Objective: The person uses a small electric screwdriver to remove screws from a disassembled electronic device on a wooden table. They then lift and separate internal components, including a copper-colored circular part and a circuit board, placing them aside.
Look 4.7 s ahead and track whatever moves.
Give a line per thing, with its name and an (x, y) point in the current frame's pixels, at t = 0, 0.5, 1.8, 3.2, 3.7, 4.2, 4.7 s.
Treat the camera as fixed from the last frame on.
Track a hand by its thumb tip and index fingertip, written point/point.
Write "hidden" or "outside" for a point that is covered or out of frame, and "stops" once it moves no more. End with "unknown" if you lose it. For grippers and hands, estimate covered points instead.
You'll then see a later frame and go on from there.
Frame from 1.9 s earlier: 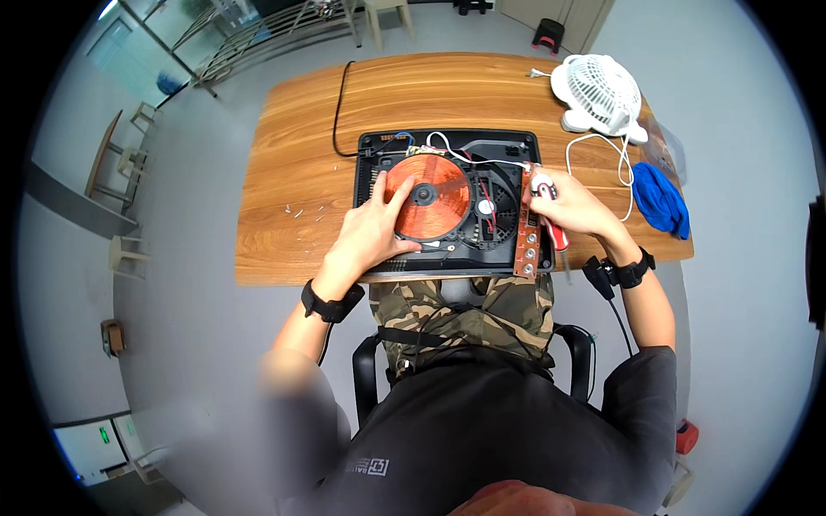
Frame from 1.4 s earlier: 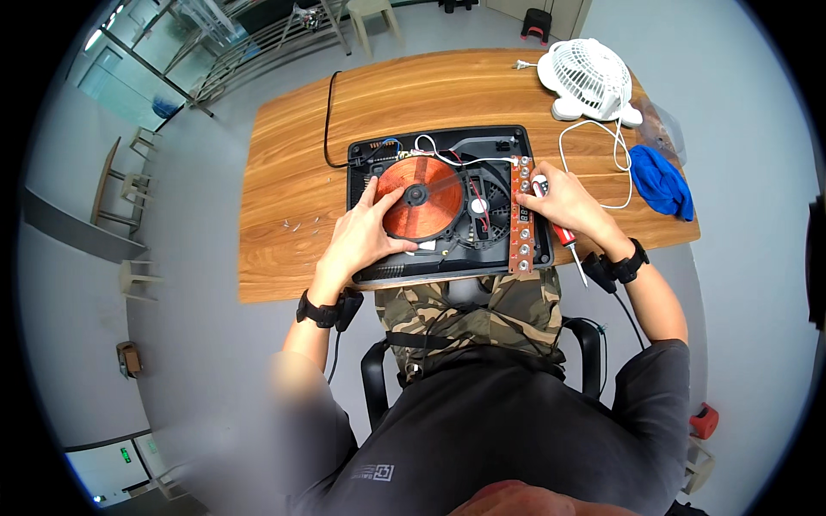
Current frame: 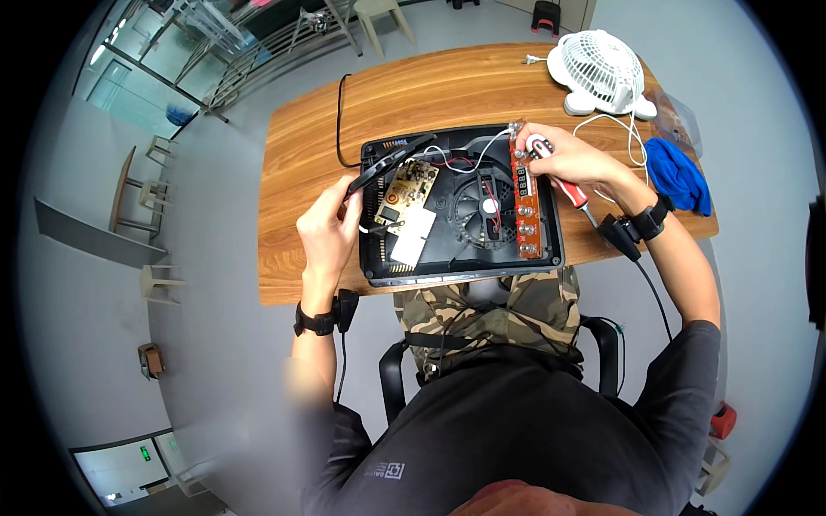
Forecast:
round copper induction coil: (391, 163) (362, 142) (385, 160) (440, 164) (444, 166) (447, 174) (436, 171)
long narrow control circuit board: (525, 190) (515, 163) (481, 213) (485, 217) (485, 217) (485, 217) (504, 209)
red and white screwdriver: (569, 188) (566, 162) (543, 208) (538, 186) (537, 189) (535, 205) (552, 201)
main circuit board with heatsink: (407, 206) (380, 200) (384, 218) (395, 221) (402, 226) hidden hidden
left hand: (355, 191)/(353, 175) (323, 186)/(315, 167) (353, 199)/(351, 178) (378, 224)/(351, 200) (388, 221)/(372, 205) (425, 216)/(448, 167) (419, 207)/(436, 166)
right hand: (529, 171)/(522, 156) (524, 140)/(513, 124) (498, 187)/(495, 178) (487, 148)/(493, 153) (485, 149)/(503, 154) (482, 167)/(496, 176) (498, 172)/(499, 176)

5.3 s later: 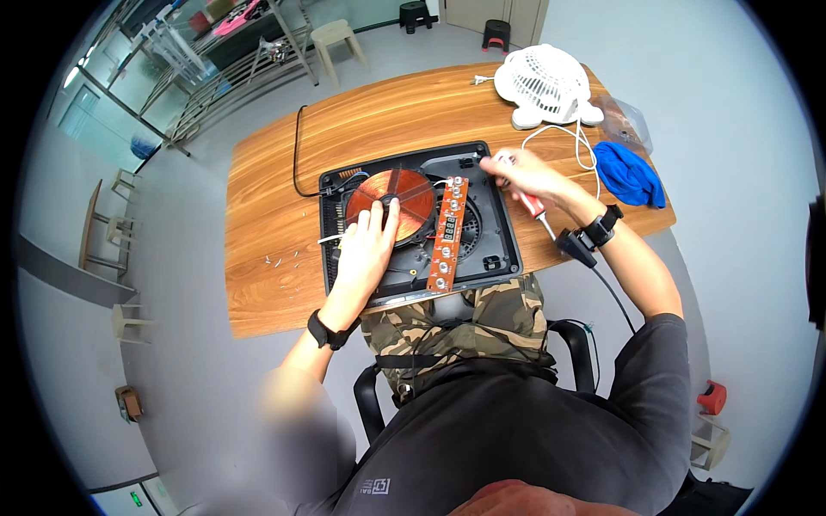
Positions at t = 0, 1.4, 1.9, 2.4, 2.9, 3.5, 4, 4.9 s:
round copper induction coil: (390, 204) (392, 207) (393, 206) (393, 206) (391, 202) (393, 193) (374, 192) (360, 202)
long narrow control circuit board: (448, 233) (448, 233) (441, 239) (441, 241) stops
red and white screwdriver: (530, 203) (537, 201) (528, 180) stops
left hand: (381, 234)/(393, 200) (384, 236)/(396, 201) (380, 237)/(394, 201) (383, 237)/(395, 201) (383, 234)/(393, 196) (366, 251)/(363, 195) (327, 201)/(328, 196) (319, 195)/(328, 207)
right hand: (481, 162)/(491, 177) (484, 155)/(491, 163) (447, 199)/(458, 207) (434, 200)/(446, 207) (422, 189)/(435, 210) (422, 185)/(433, 201) (405, 183)/(410, 196) (473, 232)/(444, 222)

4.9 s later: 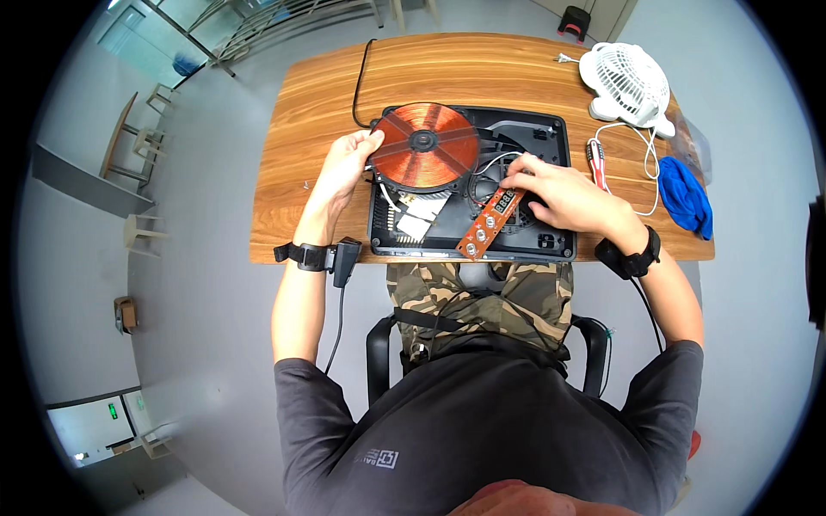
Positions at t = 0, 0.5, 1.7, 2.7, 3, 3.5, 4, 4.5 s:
round copper induction coil: (423, 144) (401, 121) (361, 119) (395, 82) (396, 86) (373, 113) (362, 128) (370, 133)
long narrow control circuit board: (498, 210) (481, 196) (450, 115) (484, 93) (488, 100) (465, 112) (450, 92) (412, 108)
main circuit board with heatsink: (417, 206) (421, 183) (406, 174) (443, 155) (445, 160) (421, 168) (425, 165) (429, 177)
left hand: (381, 128)/(387, 142) (354, 120)/(367, 127) (315, 131)/(332, 127) (347, 100)/(357, 98) (353, 102)/(363, 102) (335, 130)/(345, 129) (334, 152)/(343, 151) (337, 154)/(348, 152)
right hand: (535, 205)/(509, 187) (519, 185)/(506, 170) (466, 128)/(463, 121) (460, 102)/(458, 108) (464, 110)/(465, 117) (445, 128)/(446, 127) (422, 88)/(434, 112) (407, 123)/(419, 127)

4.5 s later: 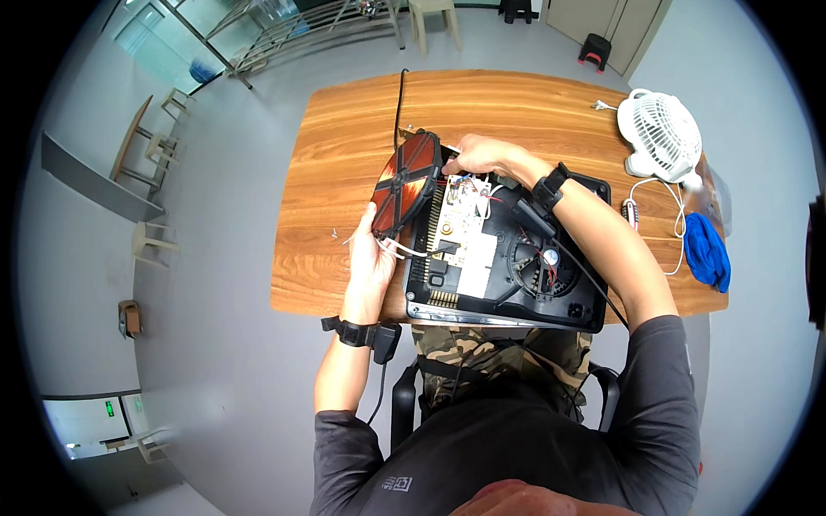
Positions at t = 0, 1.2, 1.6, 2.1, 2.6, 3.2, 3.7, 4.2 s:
round copper induction coil: (405, 183) (422, 138) (432, 132) (416, 139) (417, 160) (447, 193) (470, 212) (463, 215)
long narrow control circuit board: (450, 157) (503, 151) (512, 157) (488, 154) (502, 154) (515, 156) (516, 159) (524, 157)
main circuit board with heatsink: (463, 232) (463, 209) (453, 208) (454, 213) (465, 211) (494, 238) (507, 274) (506, 273)
left hand: (369, 204)/(381, 202) (380, 164)/(391, 168) (386, 157)/(399, 159) (383, 168)/(398, 170) (377, 177)/(393, 175) (396, 185)/(418, 185) (419, 189)/(443, 190) (415, 192)/(436, 188)
right hand: (443, 173)/(455, 177) (463, 137)/(488, 165) (477, 163)/(475, 172) (457, 170)/(459, 170) (471, 163)/(474, 168) (495, 159)/(499, 159) (494, 164)/(492, 167) (496, 148)/(496, 164)

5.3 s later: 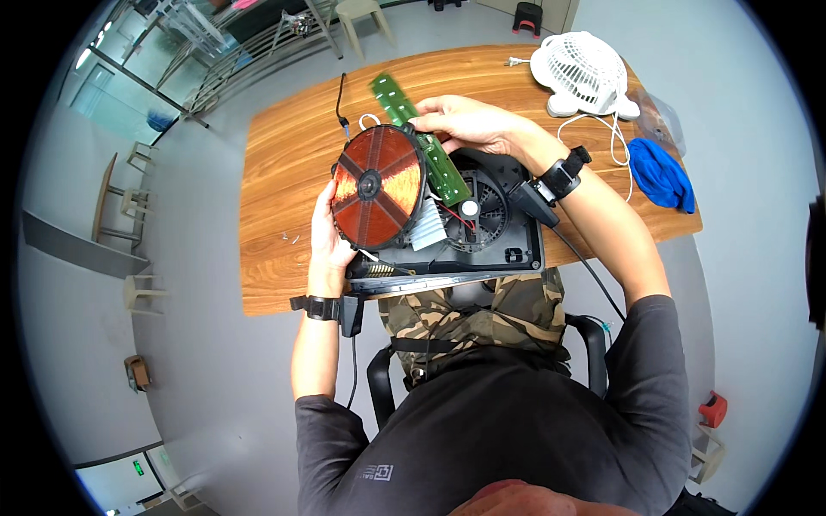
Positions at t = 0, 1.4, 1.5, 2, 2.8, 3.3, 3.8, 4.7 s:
round copper induction coil: (376, 186) (367, 191) (368, 192) (374, 190) (329, 80) (348, 87) (357, 98) (362, 110)
long narrow control circuit board: (421, 139) (477, 169) (476, 170) (477, 166) (455, 38) (443, 67) (443, 81) (430, 82)
main circuit board with heatsink: (427, 224) (423, 217) (423, 218) (431, 217) (387, 90) (388, 101) (391, 116) (390, 131)
black cooling fan: (470, 209) (470, 209) (470, 209) (469, 204) (448, 71) (434, 91) (431, 104) (425, 103)
left hand: (329, 182)/(357, 172) (319, 195)/(343, 184) (319, 195)/(343, 184) (322, 191)/(349, 179) (284, 89)/(303, 83) (311, 88)/(328, 87) (322, 97)/(337, 97) (332, 108)/(342, 116)
right hand: (409, 122)/(406, 129) (470, 164)/(474, 178) (469, 165)/(472, 180) (466, 165)/(479, 187) (450, 30)/(452, 43) (440, 61)/(444, 69) (440, 74)/(441, 83) (428, 76)/(455, 86)

